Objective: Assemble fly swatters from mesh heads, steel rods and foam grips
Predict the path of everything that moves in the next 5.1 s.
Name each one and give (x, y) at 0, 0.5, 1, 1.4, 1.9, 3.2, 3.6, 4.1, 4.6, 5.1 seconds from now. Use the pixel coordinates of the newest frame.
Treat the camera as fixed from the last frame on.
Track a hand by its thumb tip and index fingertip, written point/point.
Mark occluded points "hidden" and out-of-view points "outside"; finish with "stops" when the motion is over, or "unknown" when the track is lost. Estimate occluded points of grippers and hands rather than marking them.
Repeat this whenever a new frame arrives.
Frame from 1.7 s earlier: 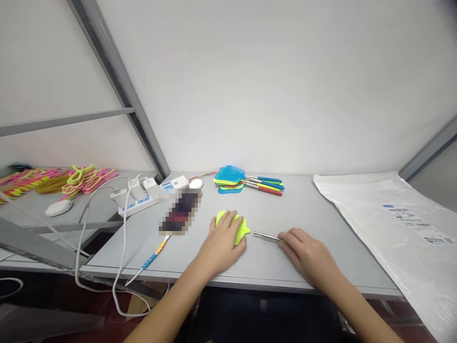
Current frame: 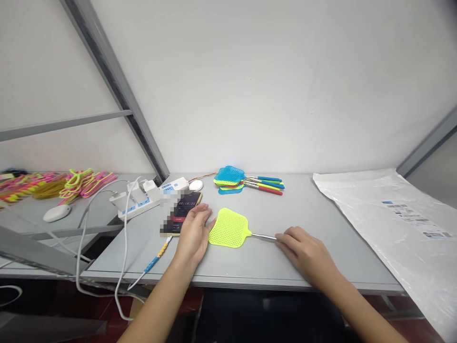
lime green telescopic fly swatter: (246, 232) (244, 238) (253, 233) (263, 209) (251, 207) (247, 183) (244, 183) (232, 178) (245, 185) (256, 190)
left hand: (210, 210)/(207, 205) (226, 219)/(229, 216) (237, 212)/(238, 211) (217, 193)/(242, 185) (242, 195)/(246, 192) (251, 182)/(263, 193) (246, 183)/(260, 192) (237, 175)/(250, 182) (250, 183)/(265, 191) (262, 189)/(274, 197)
right hand: (283, 242)/(277, 239) (287, 247)/(278, 242) (289, 244)/(285, 242) (289, 239)/(284, 233) (280, 247)/(277, 260) (258, 210)/(263, 223) (257, 209)/(262, 221) (259, 205)/(266, 218) (263, 207)/(264, 220) (264, 198)/(270, 215)

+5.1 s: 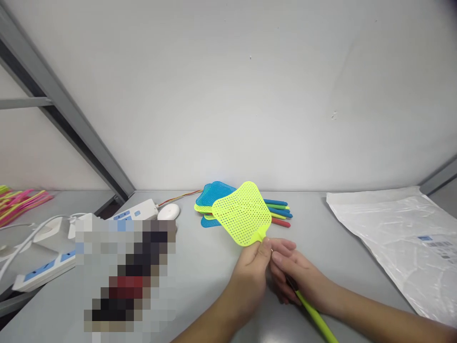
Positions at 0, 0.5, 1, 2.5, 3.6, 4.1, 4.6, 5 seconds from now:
lime green telescopic fly swatter: (259, 233) (215, 202) (216, 192) (150, 175) (19, 192) (43, 187) (10, 157) (55, 174)
left hand: (271, 238)/(289, 248) (231, 214)/(250, 225) (256, 231)/(274, 254) (230, 224)/(247, 243) (171, 211)/(191, 236) (204, 223)/(233, 241) (235, 228)/(258, 255) (201, 212)/(220, 227)
right hand: (273, 251)/(284, 282) (274, 271)/(291, 306) (275, 263)/(292, 293) (275, 272)/(293, 294) outside (411, 323)/(419, 338) (383, 318)/(395, 328) (385, 308)/(392, 320)

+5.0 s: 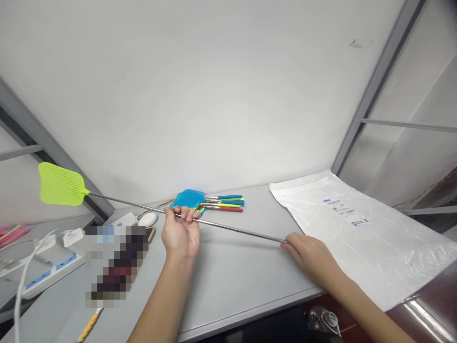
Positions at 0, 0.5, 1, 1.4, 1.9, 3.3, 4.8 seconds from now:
lime green telescopic fly swatter: (83, 191) (63, 172) (81, 193) (66, 191) (106, 192) (176, 203) (187, 216)
left hand: (166, 208)/(177, 212) (151, 189)/(156, 197) (180, 202)/(177, 218) (186, 203)/(182, 220) (210, 208)/(209, 223) (199, 210)/(215, 213) (174, 210)/(191, 204)
right hand: (285, 243)/(292, 250) (263, 236)/(270, 244) (264, 238)/(274, 244) (264, 237)/(273, 246) (265, 239)/(272, 248) (272, 237)/(278, 246) (264, 245)/(274, 248)

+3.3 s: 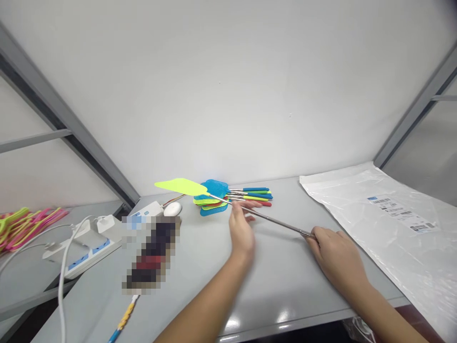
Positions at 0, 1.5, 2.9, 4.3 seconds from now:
lime green telescopic fly swatter: (203, 191) (214, 207) (247, 215) (223, 191)
left hand: (231, 201)/(248, 205) (204, 200)/(220, 194) (253, 210)/(271, 214) (244, 208)/(249, 211)
right hand: (310, 235)/(319, 246) (303, 244)/(314, 248) (283, 230)/(281, 230) (256, 232)/(255, 212)

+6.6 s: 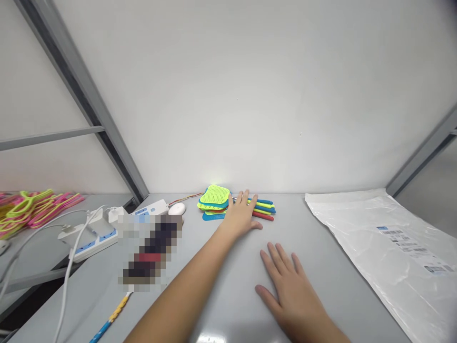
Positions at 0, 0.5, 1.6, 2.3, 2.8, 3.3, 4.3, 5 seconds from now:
lime green telescopic fly swatter: (228, 197) (228, 206) (224, 213) (230, 202) (243, 215) (254, 240) (250, 246) (247, 246)
stack of multicolored fly swatters: (231, 206) (231, 216) (227, 221) (231, 210) stops
left hand: (263, 227)/(257, 197) (267, 223)/(256, 206) (239, 227)/(235, 207) (239, 215)/(236, 196) (252, 229)/(249, 213) (260, 249)/(253, 242) (251, 251)/(246, 255) (251, 254)/(245, 251)
right hand: (258, 285)/(260, 252) (259, 285)/(259, 253) (255, 215)/(256, 215) (257, 206)/(257, 206) (270, 218)/(278, 215) (263, 239)/(267, 239) (265, 246)/(260, 247) (258, 247)/(261, 249)

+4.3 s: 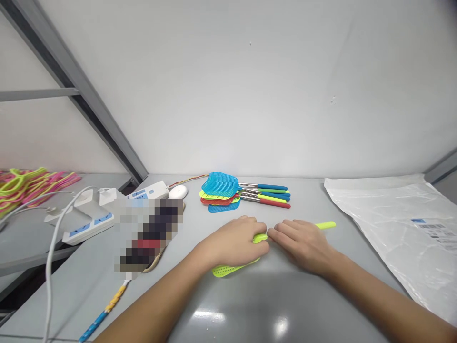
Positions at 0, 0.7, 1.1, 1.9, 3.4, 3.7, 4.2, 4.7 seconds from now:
lime green telescopic fly swatter: (261, 237) (258, 236) (254, 236) (262, 240) (248, 237) (255, 238) (258, 241) (252, 241)
left hand: (263, 243)/(257, 247) (261, 245)/(254, 241) (258, 242)/(250, 241) (268, 246)/(260, 243) (251, 247)/(243, 245) (259, 246)/(252, 245) (263, 254)/(252, 249) (253, 248)/(243, 254)
right hand: (278, 237)/(271, 238) (269, 238)/(272, 239) (275, 235)/(284, 238) (275, 243)/(279, 248) (278, 239)/(285, 241) (274, 241)/(273, 244) (285, 239)/(276, 244) (288, 236)/(276, 238)

